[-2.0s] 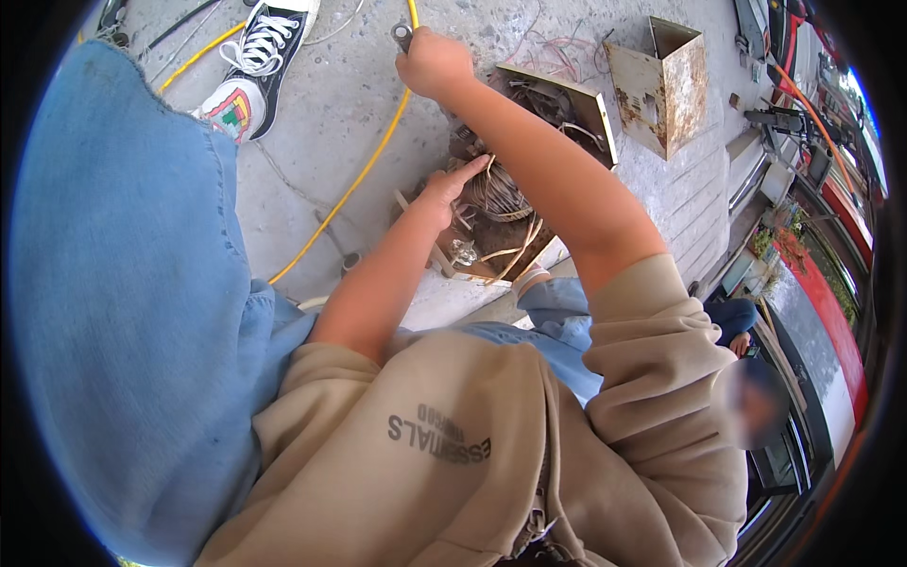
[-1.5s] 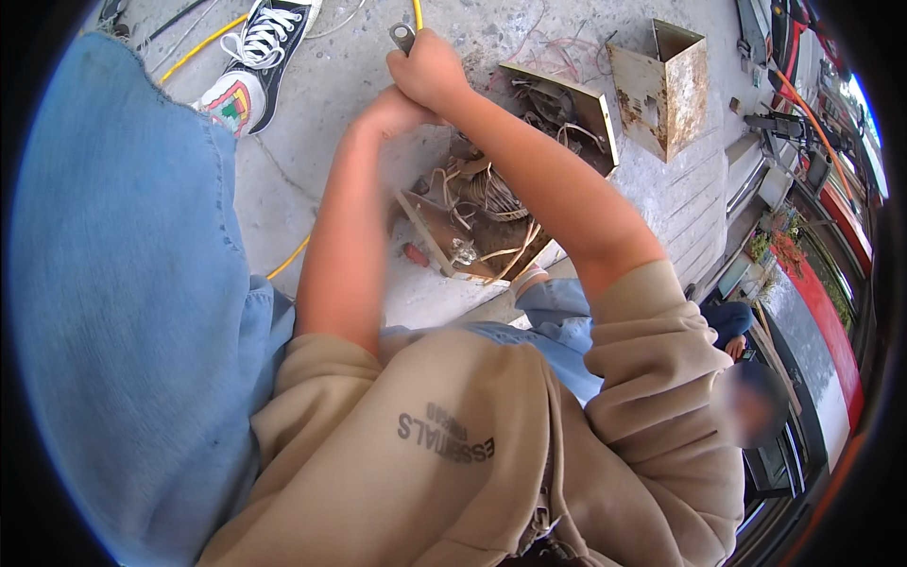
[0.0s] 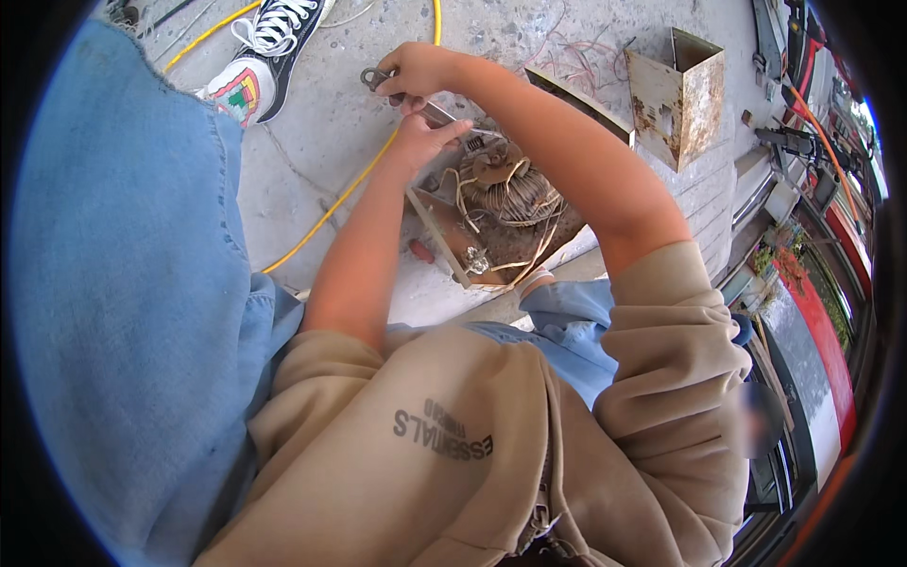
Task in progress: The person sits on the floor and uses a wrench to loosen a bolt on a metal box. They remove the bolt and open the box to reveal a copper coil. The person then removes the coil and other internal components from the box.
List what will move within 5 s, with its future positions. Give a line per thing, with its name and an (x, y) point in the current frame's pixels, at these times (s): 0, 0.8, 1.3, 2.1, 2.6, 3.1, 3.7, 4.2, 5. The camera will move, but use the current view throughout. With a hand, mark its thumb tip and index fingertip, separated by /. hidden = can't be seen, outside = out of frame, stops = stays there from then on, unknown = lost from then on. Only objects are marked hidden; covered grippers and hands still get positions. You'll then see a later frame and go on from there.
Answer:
adjustable steel wrench: (429, 111) (447, 84) (448, 91) (464, 87) (467, 95) (462, 90) (441, 107) (439, 115) (437, 119)
left hand: (468, 124)/(456, 117) (476, 112)/(459, 108) (477, 108)/(472, 101) (479, 103)/(479, 107) (486, 122)/(485, 113) (483, 124)/(483, 109) (482, 130)/(465, 128) (485, 120)/(476, 107) (468, 148)/(478, 120)
right hand: (381, 91)/(385, 89) (406, 47)/(421, 48) (392, 48)/(426, 66) (437, 43)/(436, 55) (438, 48)/(439, 61) (434, 43)/(442, 51) (384, 70)/(400, 87) (384, 92)/(388, 79) (376, 111)/(392, 89)

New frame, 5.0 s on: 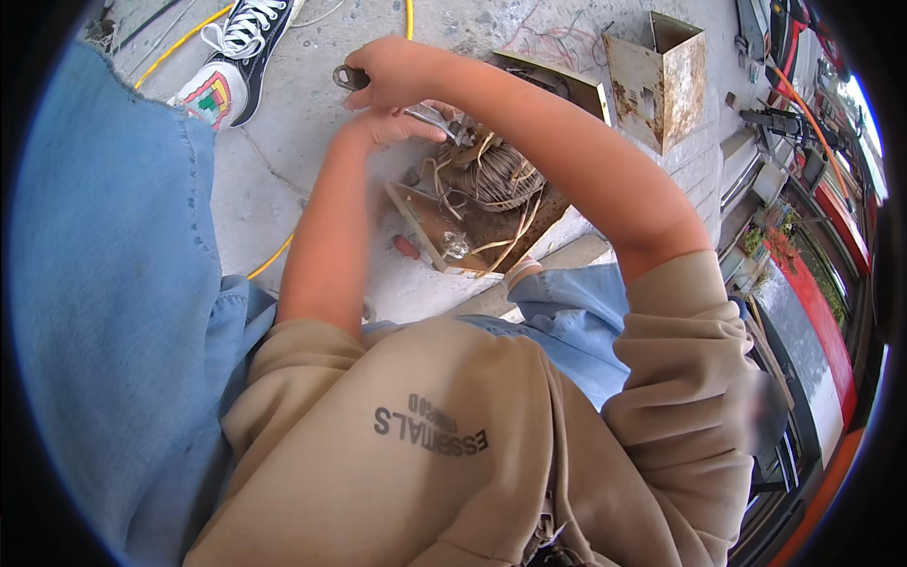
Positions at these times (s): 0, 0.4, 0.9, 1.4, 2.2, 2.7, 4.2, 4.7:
adjustable steel wrench: (414, 111) (421, 104) (422, 99) (433, 78) (436, 79) (428, 78) (438, 88) (422, 93)
left hand: (446, 139)/(456, 110) (456, 144)/(458, 117) (455, 139)/(456, 112) (464, 112)/(442, 112) (462, 116)/(453, 108) (451, 103)/(454, 98) (459, 106)/(459, 101) (459, 114)/(447, 113)
right hand: (351, 106)/(367, 84) (369, 84)/(390, 83) (369, 79)/(391, 68) (395, 46)/(407, 35) (402, 33)/(413, 32) (379, 40)/(399, 40) (397, 51)/(407, 56) (371, 61)/(387, 70)

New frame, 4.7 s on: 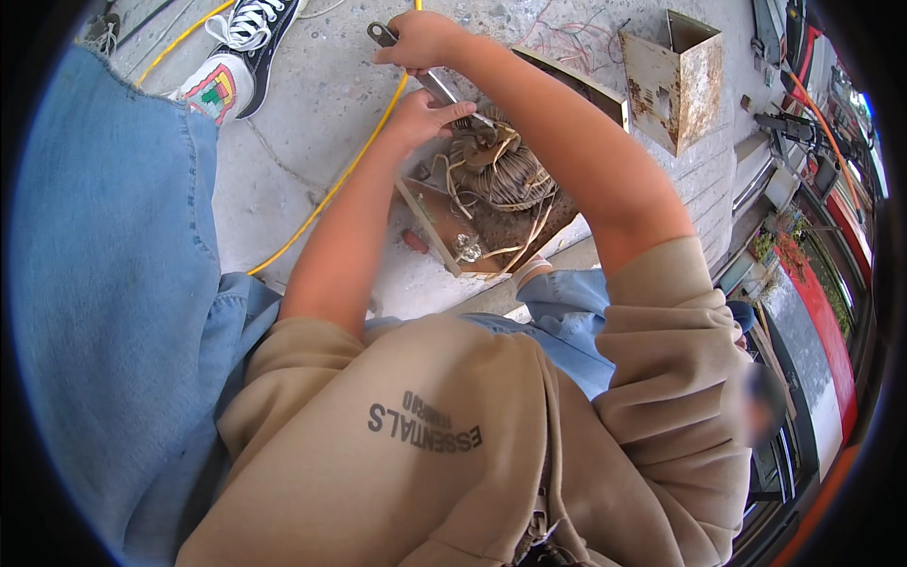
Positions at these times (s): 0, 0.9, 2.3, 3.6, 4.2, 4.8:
adjustable steel wrench: (434, 86) (542, 92) (491, 63) (516, 78) stops
left hand: (472, 109)/(460, 108) (478, 136)/(474, 127) (480, 144)/(484, 121) (491, 124)/(468, 142) (482, 136)/(477, 131) (484, 126)/(475, 133)
right hand: (382, 53)/(398, 62) (571, 46)/(564, 61) outside/(495, 7) (519, 3)/(534, 25) (534, 9)/(545, 28) (531, 8)/(545, 29)

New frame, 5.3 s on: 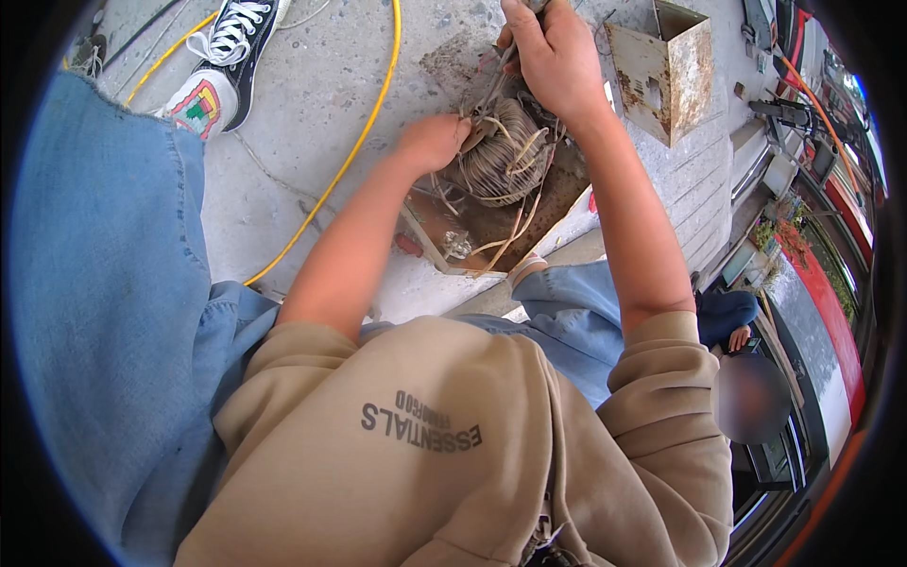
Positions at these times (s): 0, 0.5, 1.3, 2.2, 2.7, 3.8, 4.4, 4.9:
adjustable steel wrench: (500, 77) (510, 73) (629, 309) (622, 349) (620, 342) hidden hidden hidden
copper coil with leads: (502, 153) (502, 153) (510, 169) (520, 182) (500, 175) (459, 187) (481, 198) (516, 211)
rusty open metal box chassis: (519, 184) (519, 184) (519, 184) (515, 165) (505, 162) (522, 180) (545, 187) (582, 166)
rusty coil retaining plate: (473, 135) (466, 118) (451, 85) stops
left hand: (470, 125)/(453, 135) (443, 111)/(440, 112) (482, 120)/(446, 98) (494, 120)/(470, 110) (461, 110)/(443, 98) (382, 179)/(385, 130) (403, 162)/(412, 115) (448, 180)/(436, 118)
right hand: (512, 3)/(527, 24) (524, 5)/(534, 29) (685, 344)/(678, 335) (661, 376)/(651, 367) (667, 356)/(650, 345) (548, 169)/(549, 161) (577, 194)/(576, 185) (608, 164)/(608, 156)

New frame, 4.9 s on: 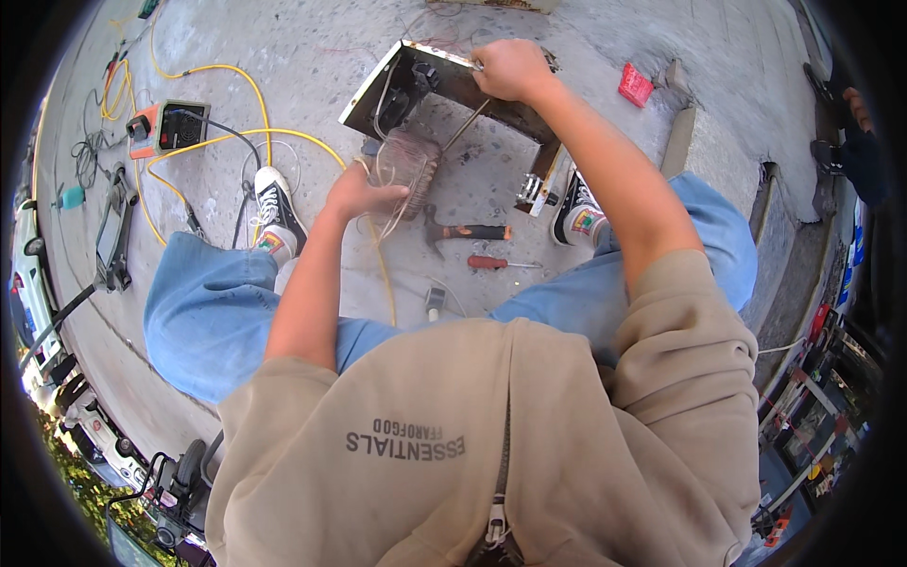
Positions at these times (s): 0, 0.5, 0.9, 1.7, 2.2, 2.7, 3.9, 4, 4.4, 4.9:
adjustable steel wrench: hidden hidden hidden (456, 182) (434, 128) stops
copper coil with leads: (404, 173) (388, 185) stops
rusty open metal box chassis: (465, 99) (466, 105) (466, 105) (464, 102) (472, 105) (462, 100) (394, 45) (395, 41) (423, 54) (421, 69)
left hand: (403, 195)/(380, 170) (389, 221)/(371, 192) (369, 186)/(341, 180) (341, 90)/(330, 101) (403, 57)/(382, 72) (370, 74)/(354, 85) (329, 104)/(327, 118) (331, 100)/(328, 114) (333, 67)/(321, 68) (332, 81)/(324, 85)
right hand: (481, 74)/(485, 69) (481, 63)/(500, 50) (482, 56)/(504, 43) (439, 117)/(456, 137) (415, 105)/(416, 111) (409, 124)/(400, 128) (404, 135)/(407, 143) (396, 129)/(403, 130) (344, 109)/(350, 122) (343, 100)/(359, 113)

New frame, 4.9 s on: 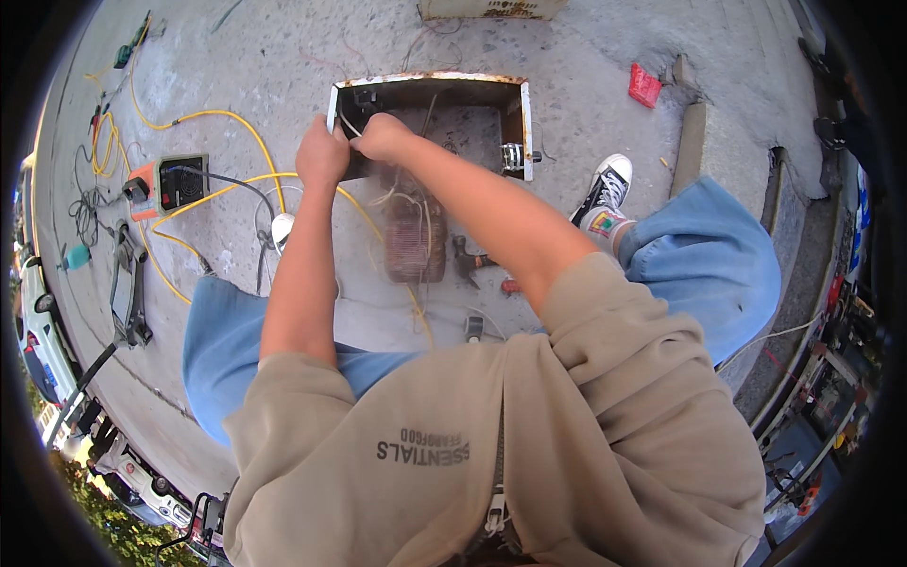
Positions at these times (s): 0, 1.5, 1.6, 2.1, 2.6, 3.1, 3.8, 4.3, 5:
rusty open metal box chassis: (432, 102) (439, 112) (436, 113) (460, 144) (470, 154) (460, 129) (476, 79) (488, 124) (484, 140)
left hand: (337, 122)/(328, 126) (348, 130)/(334, 140) (347, 132)/(333, 142) (370, 119)/(363, 117) (372, 116)/(364, 108) (380, 99)/(366, 94) (440, 135)/(427, 134) (446, 190)/(453, 191) (433, 202)/(438, 204)
right hand: (351, 141)/(370, 153) (365, 104)/(365, 119) (361, 113)/(354, 131) (397, 103)/(408, 128) (397, 123)/(416, 114) (509, 133)/(515, 123) (525, 54)/(527, 46) (522, 123)/(521, 103) (531, 165)/(529, 148)

